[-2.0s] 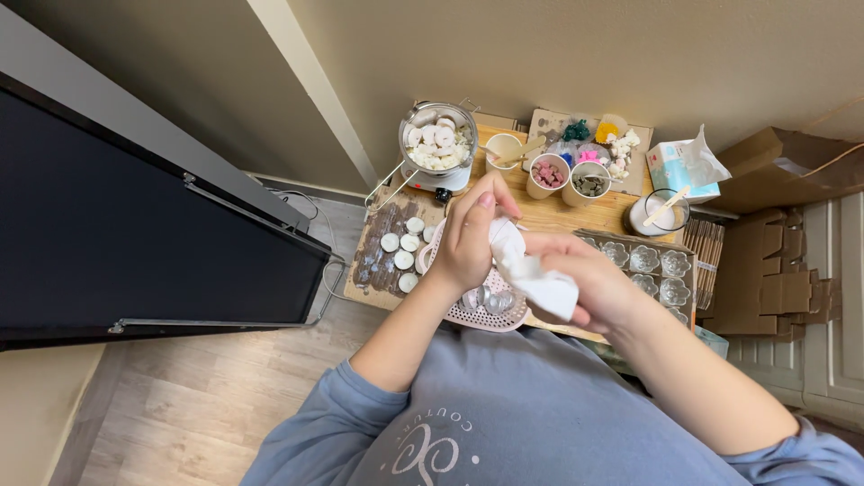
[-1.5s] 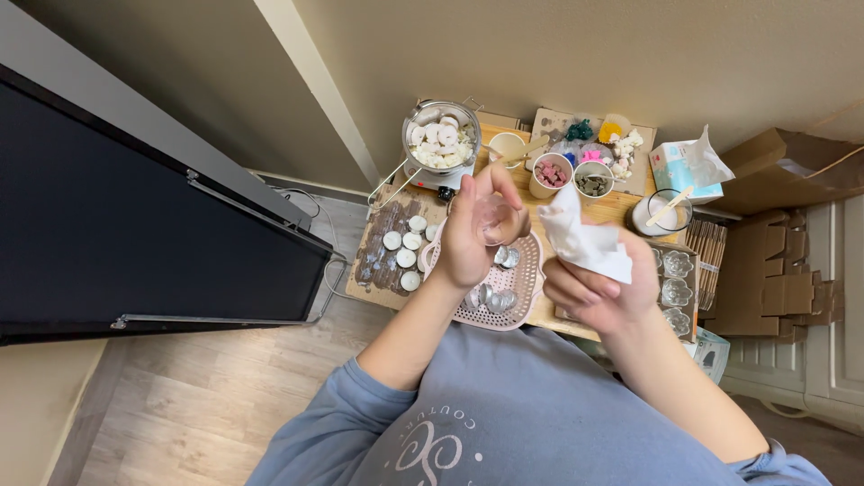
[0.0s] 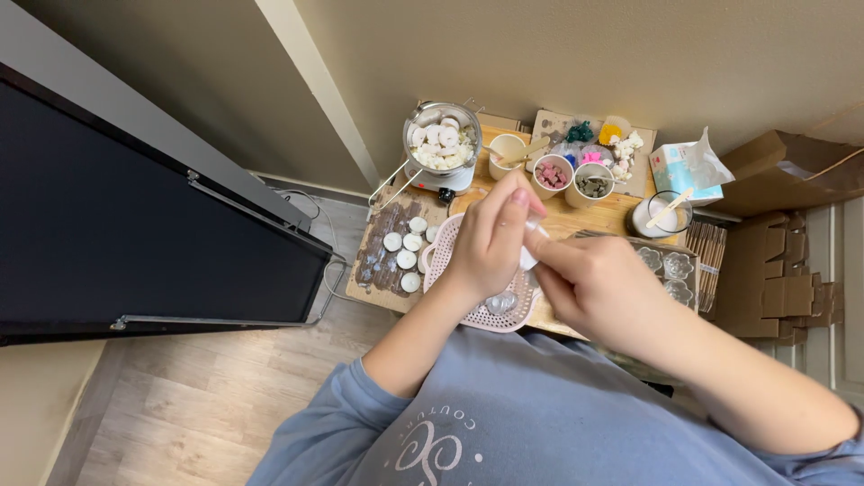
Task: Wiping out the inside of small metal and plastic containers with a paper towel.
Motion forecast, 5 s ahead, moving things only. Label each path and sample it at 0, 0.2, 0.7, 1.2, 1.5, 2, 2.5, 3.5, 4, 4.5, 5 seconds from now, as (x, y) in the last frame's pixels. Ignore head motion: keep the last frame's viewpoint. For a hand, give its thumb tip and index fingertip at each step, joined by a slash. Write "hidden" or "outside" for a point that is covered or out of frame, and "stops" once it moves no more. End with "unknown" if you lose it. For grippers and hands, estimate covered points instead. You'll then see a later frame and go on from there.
white paper towel: (532, 246) (533, 261) (561, 251) (606, 232) (610, 237) (590, 248) (588, 250) (587, 251) (587, 232) (568, 242) (589, 214)
small clear plastic cup: hidden hidden hidden (515, 224) (485, 216) (468, 238) hidden hidden hidden hidden hidden
small metal tealight tin: (488, 294) (488, 294) (488, 294) (488, 294) (488, 294) (488, 294) (488, 294) (491, 287) (544, 239) (537, 212) (531, 223)
left hand: (519, 193)/(533, 210) (515, 199)/(533, 218) (538, 224)/(540, 218) (494, 225)/(519, 189) (475, 216)/(495, 195) (481, 244)/(468, 230) (465, 251)/(466, 231) (488, 301)/(487, 278) (539, 259)/(541, 223) (551, 248)/(544, 197) (522, 235)/(520, 217)
right hand: (541, 273)/(519, 241) (529, 256)/(513, 272) (565, 249)/(567, 252) (619, 227)/(614, 239) (617, 235)/(614, 243) (595, 246)/(593, 250) (592, 247)/(593, 256) (591, 250)/(587, 252) (589, 239)/(579, 237) (569, 254)/(558, 235) (632, 207)/(584, 204)

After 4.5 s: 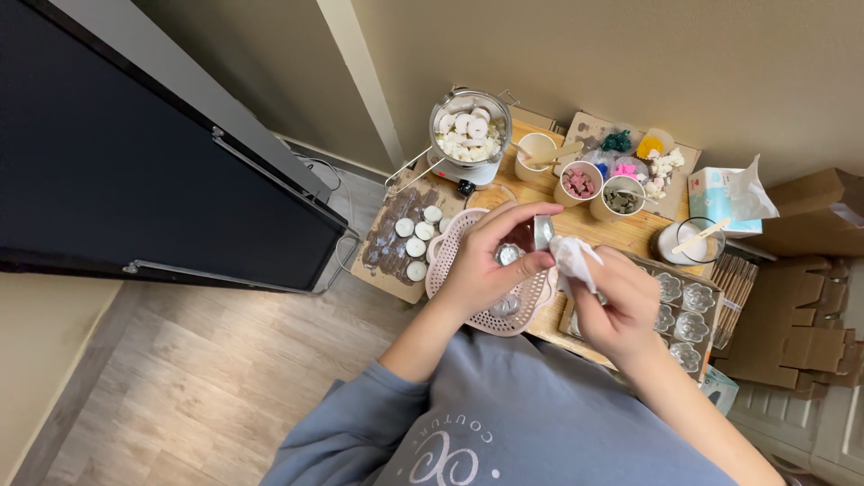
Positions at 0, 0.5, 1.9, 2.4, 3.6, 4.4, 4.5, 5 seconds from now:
white paper towel: (575, 259) (601, 234) (543, 232) (550, 229) (551, 214) (545, 225) (547, 215) (540, 217)
small metal tealight tin: (541, 232) (535, 244) (529, 233) (531, 246) hidden (546, 209) stops
left hand: (556, 264)/(557, 210) (529, 246)/(529, 228) (531, 245)/(521, 242) (529, 236)/(524, 233) (535, 222)/(532, 209) (537, 221)/(534, 197) (533, 217)/(531, 198) (529, 217)/(529, 196)
right hand: (575, 271)/(566, 251) (647, 232)/(597, 221) (547, 238)/(551, 232) (550, 234)/(543, 239) (548, 224)/(549, 226) (542, 228)/(535, 236) (544, 222)/(543, 230) (540, 223)/(536, 228)

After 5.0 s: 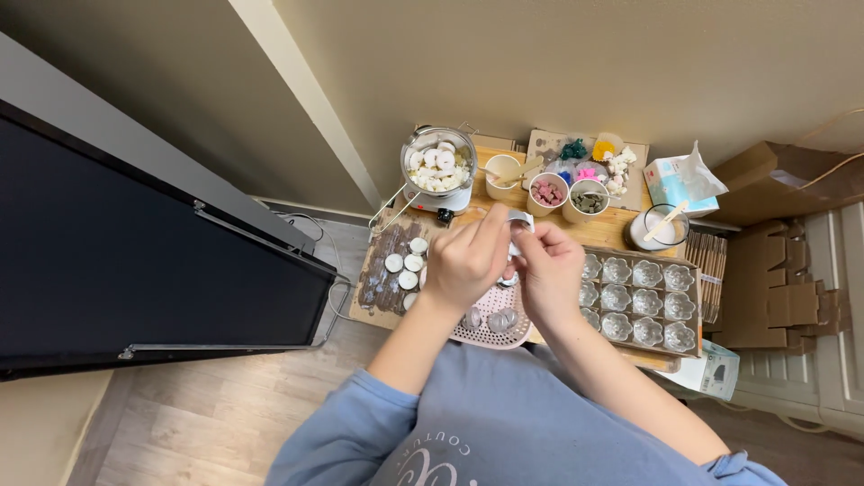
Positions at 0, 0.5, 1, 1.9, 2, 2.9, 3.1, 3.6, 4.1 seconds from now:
white paper towel: (520, 224) (525, 219) (529, 211) (530, 225) (530, 226) (521, 215) (521, 228) (533, 243) (541, 243)
small metal tealight tin: (517, 225) (520, 218) (522, 217) (526, 215) (525, 214) (516, 205) (510, 214) (518, 230) (526, 233)
left hand: (508, 227)/(505, 207) (512, 219)/(505, 203) (513, 214)/(511, 197) (517, 206)/(510, 198) (520, 221)/(511, 213) (511, 203)/(506, 196) (505, 207)/(500, 193) (532, 264)/(529, 212) (546, 269)/(527, 212)
right hand: (520, 230)/(517, 236) (522, 226)/(522, 238) (526, 217)/(532, 226) (529, 225)/(535, 235) (527, 235)/(539, 241) (514, 219)/(513, 235) (518, 221)/(521, 237) (533, 236)/(548, 247) (543, 236)/(549, 236)

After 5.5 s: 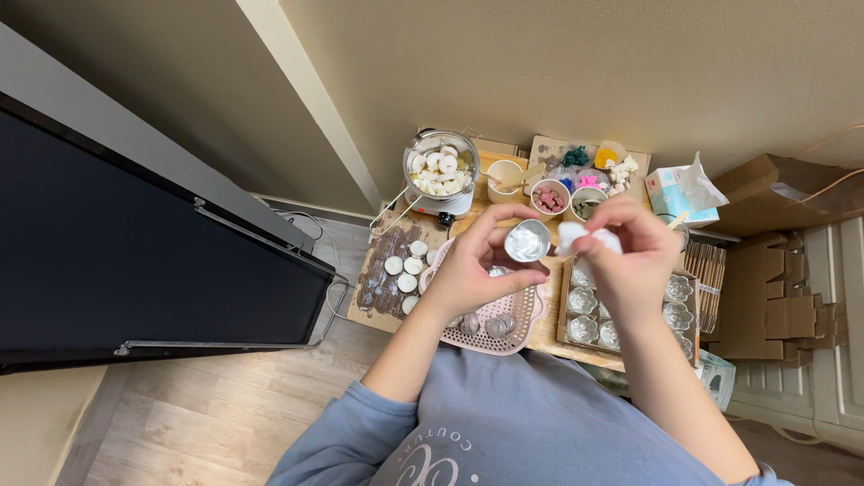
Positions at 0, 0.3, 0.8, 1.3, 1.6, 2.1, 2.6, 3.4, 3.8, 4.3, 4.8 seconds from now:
white paper towel: (586, 239) (579, 251) (560, 262) (537, 258) (527, 264) (516, 263) (573, 241) (554, 273) stops
small metal tealight tin: (527, 242) (526, 253) (513, 248) (515, 264) (513, 258) (508, 262) (466, 244) stops
left hand: (540, 280)/(530, 220) (548, 279)/(550, 219) (535, 273)/(536, 234) (538, 275)/(542, 243) (518, 264)/(518, 248) (521, 266)/(523, 241) (499, 255)/(478, 233) (463, 258)/(454, 231) (445, 259)/(439, 230) (457, 311)/(460, 293) (474, 316)/(468, 291)
right hand: (575, 239)/(590, 234) (542, 250)/(561, 235) (552, 274)/(556, 238) (530, 268)/(520, 248) (518, 274)/(512, 258) (517, 268)/(520, 262) (562, 235)/(559, 235) (546, 266)/(541, 270) stops

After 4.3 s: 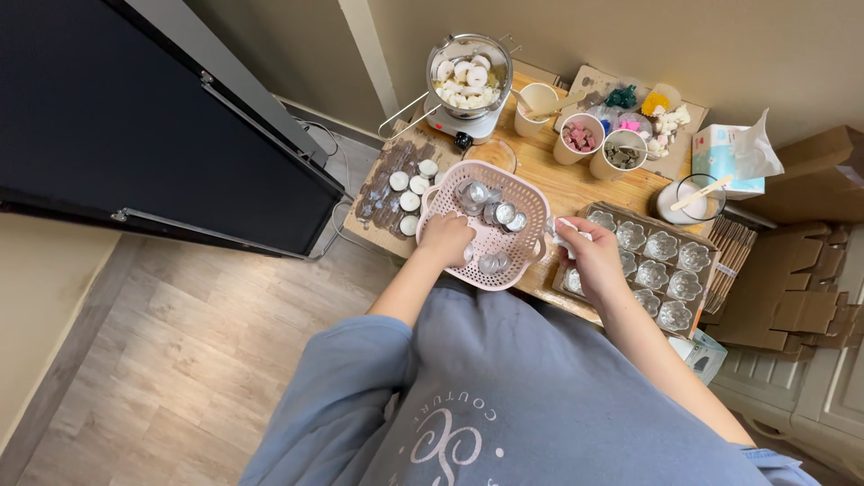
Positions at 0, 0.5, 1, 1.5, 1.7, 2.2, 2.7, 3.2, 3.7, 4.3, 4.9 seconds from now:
white paper towel: (562, 234) (562, 236) (562, 226) (582, 213) (577, 208) (514, 203) (518, 216) (527, 235) (542, 217) (544, 221) (532, 220)
small metal tealight tin: hidden (475, 243) (486, 214) (526, 213) (521, 209) (518, 214) (515, 218) (519, 212) (524, 203) (510, 204) (486, 196)
left hand: (459, 260)/(465, 242) (476, 265)/(474, 239) (493, 236)/(493, 205) (559, 244)/(556, 195) (541, 228)/(546, 195) (529, 240)/(533, 210) (517, 219)/(520, 204) (521, 220)/(524, 206) (520, 221)/(534, 174) (523, 223)/(527, 196) (524, 214)/(510, 196)
right hand: (559, 223)/(551, 227) (553, 226)/(547, 232) (551, 218)/(544, 217) (564, 211)/(579, 198) (578, 215)/(586, 190) (539, 236)/(507, 207) (528, 237)/(523, 222) (520, 225)/(509, 228) (548, 212)/(545, 213) (553, 215)/(547, 219) (526, 237)/(527, 229)

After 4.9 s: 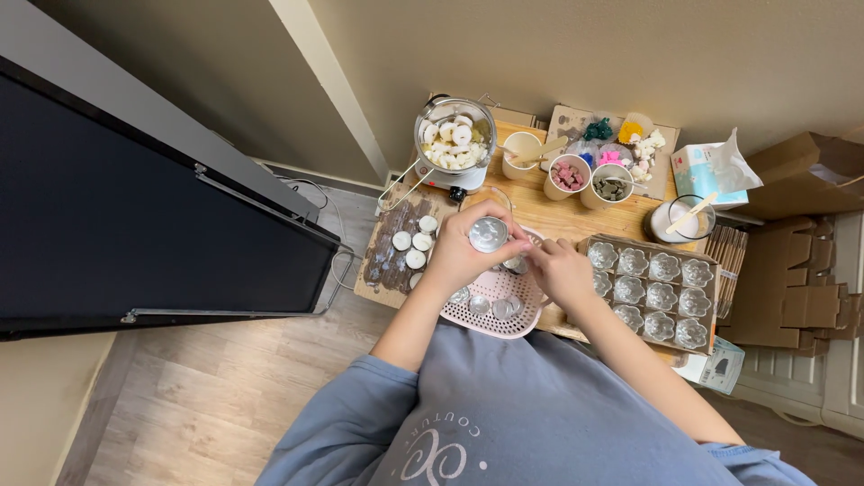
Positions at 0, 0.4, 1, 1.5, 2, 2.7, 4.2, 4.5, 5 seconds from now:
white paper towel: (532, 243) (560, 225) (566, 213) (508, 218) (501, 226) (518, 229) (588, 232) (557, 230) (521, 233)
small metal tealight tin: (487, 234) (489, 227) (508, 230) (505, 222) (500, 227) (505, 230) (501, 227) (508, 230) (525, 219)
left hand: (527, 246)/(511, 232) (531, 241)/(511, 229) (543, 245)/(528, 225) (518, 225)/(513, 208) (508, 233)/(509, 216) (518, 235)/(513, 215) (538, 243)/(524, 223) (546, 252)/(538, 218) (542, 243)/(538, 214)
right hand: (529, 259)/(529, 252) (567, 240)/(564, 218) (571, 222)/(570, 213) (517, 245)/(508, 210) (541, 263)/(500, 231) (545, 274)/(518, 220) (603, 258)/(606, 234) (571, 243)/(556, 222) (533, 255)/(523, 239)

